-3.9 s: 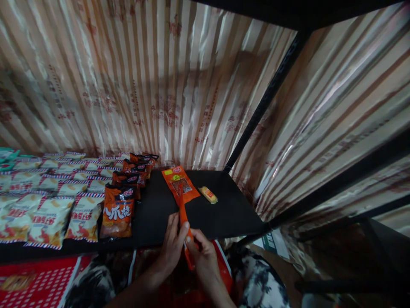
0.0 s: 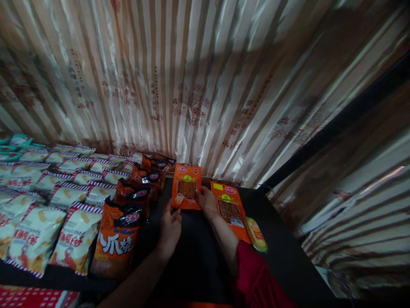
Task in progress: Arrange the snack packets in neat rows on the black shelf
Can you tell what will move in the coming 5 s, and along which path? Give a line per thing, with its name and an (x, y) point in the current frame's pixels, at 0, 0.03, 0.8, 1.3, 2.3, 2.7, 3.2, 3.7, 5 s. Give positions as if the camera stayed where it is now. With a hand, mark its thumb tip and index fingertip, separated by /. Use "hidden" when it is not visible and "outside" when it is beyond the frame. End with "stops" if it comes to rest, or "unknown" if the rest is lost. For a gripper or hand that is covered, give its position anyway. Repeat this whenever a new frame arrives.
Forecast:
orange spicy-stick snack packet: (229, 210) (229, 210) (229, 210) (229, 210) (229, 210) (229, 210) (229, 210) (228, 213) (214, 289)
left hand: (180, 213)/(173, 198) (180, 213)/(173, 198) (175, 213)/(170, 196) (175, 210)/(170, 194) (178, 213)/(177, 196) (182, 216)/(181, 199) (182, 219)/(181, 202) (188, 235)/(192, 219) outside/(205, 291)
right hand: (197, 189)/(195, 190) (197, 189)/(195, 190) (191, 189)/(194, 181) (190, 191)/(190, 184) (184, 191)/(188, 186) (183, 191)/(188, 186) (185, 192)/(190, 185) (206, 211)/(211, 201) outside/(243, 305)

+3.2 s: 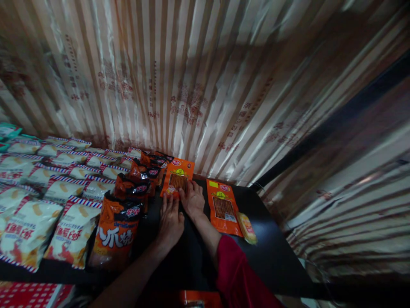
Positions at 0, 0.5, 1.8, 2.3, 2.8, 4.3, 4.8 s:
orange spicy-stick snack packet: (224, 207) (223, 209) (209, 279) (211, 283) (212, 285) (209, 290) (194, 297)
left hand: (179, 214)/(179, 198) (186, 230)/(190, 215) outside/(201, 281) outside/(198, 279) outside/(205, 278) (209, 301)/(201, 295) (188, 287)/(185, 294)
right hand: (183, 189)/(188, 182) (202, 207)/(207, 198) outside/(236, 292) outside/(230, 304) outside/(222, 294) outside outside/(213, 288)

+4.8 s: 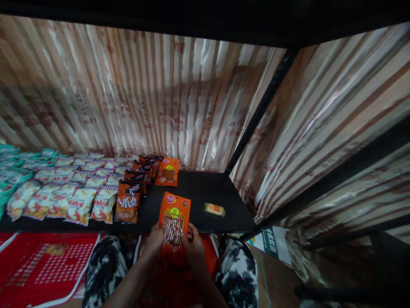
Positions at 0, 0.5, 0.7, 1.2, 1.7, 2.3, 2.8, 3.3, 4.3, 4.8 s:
orange spicy-stick snack packet: (173, 226) (173, 222) (172, 220) (171, 208) (171, 192) (169, 183) stops
left hand: (168, 219)/(169, 226) (169, 221)/(170, 221) (168, 221)/(168, 217) (164, 211)/(162, 205) (162, 201)/(160, 195) (161, 192)/(160, 189) unknown

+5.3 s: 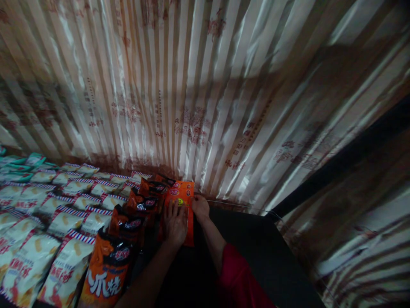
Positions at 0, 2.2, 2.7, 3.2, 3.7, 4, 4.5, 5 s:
right hand: (193, 197)/(191, 199) (181, 205)/(181, 198) (191, 205)/(191, 205) (189, 205)/(189, 206) (190, 209)/(188, 203) (194, 216)/(190, 211) (203, 262)/(194, 248) outside

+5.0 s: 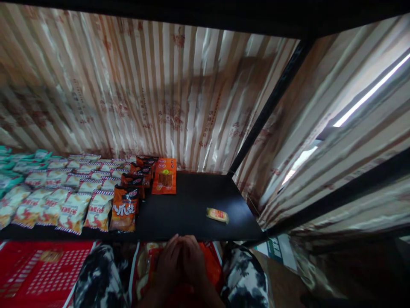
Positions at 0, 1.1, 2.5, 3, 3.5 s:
orange spicy-stick snack packet: hidden (174, 270) (172, 274) (174, 279) (174, 281)
left hand: (177, 255)/(183, 242) (165, 291)/(175, 281) (161, 293)/(169, 277) (160, 291)/(166, 281) (155, 285)/(166, 270)
right hand: (186, 243)/(178, 244) (183, 278)/(185, 264) (180, 267)/(179, 269) (179, 279)/(179, 283) (180, 273)/(177, 274)

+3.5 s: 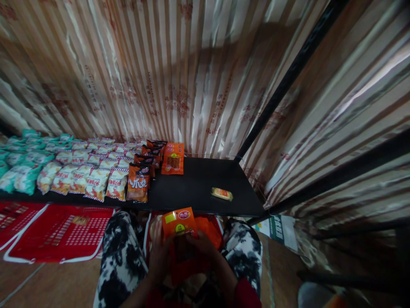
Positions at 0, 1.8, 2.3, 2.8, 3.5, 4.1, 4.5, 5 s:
orange spicy-stick snack packet: (182, 242) (183, 221) (184, 219) (188, 215) (183, 214) (179, 215) (177, 210) (181, 215)
left hand: (165, 244)/(175, 234) (172, 215)/(174, 207) (173, 213)/(174, 203) (179, 218)/(185, 212) (194, 220)/(186, 208) (182, 220)/(183, 206) (177, 213)/(177, 203) (176, 214)/(180, 210)
right hand: (187, 236)/(184, 237) (188, 231)/(185, 230) (188, 230)/(187, 228) (191, 226)/(190, 222) (184, 228)/(182, 223) (177, 237)/(175, 225) (184, 228)/(181, 217) (188, 219)/(192, 215)

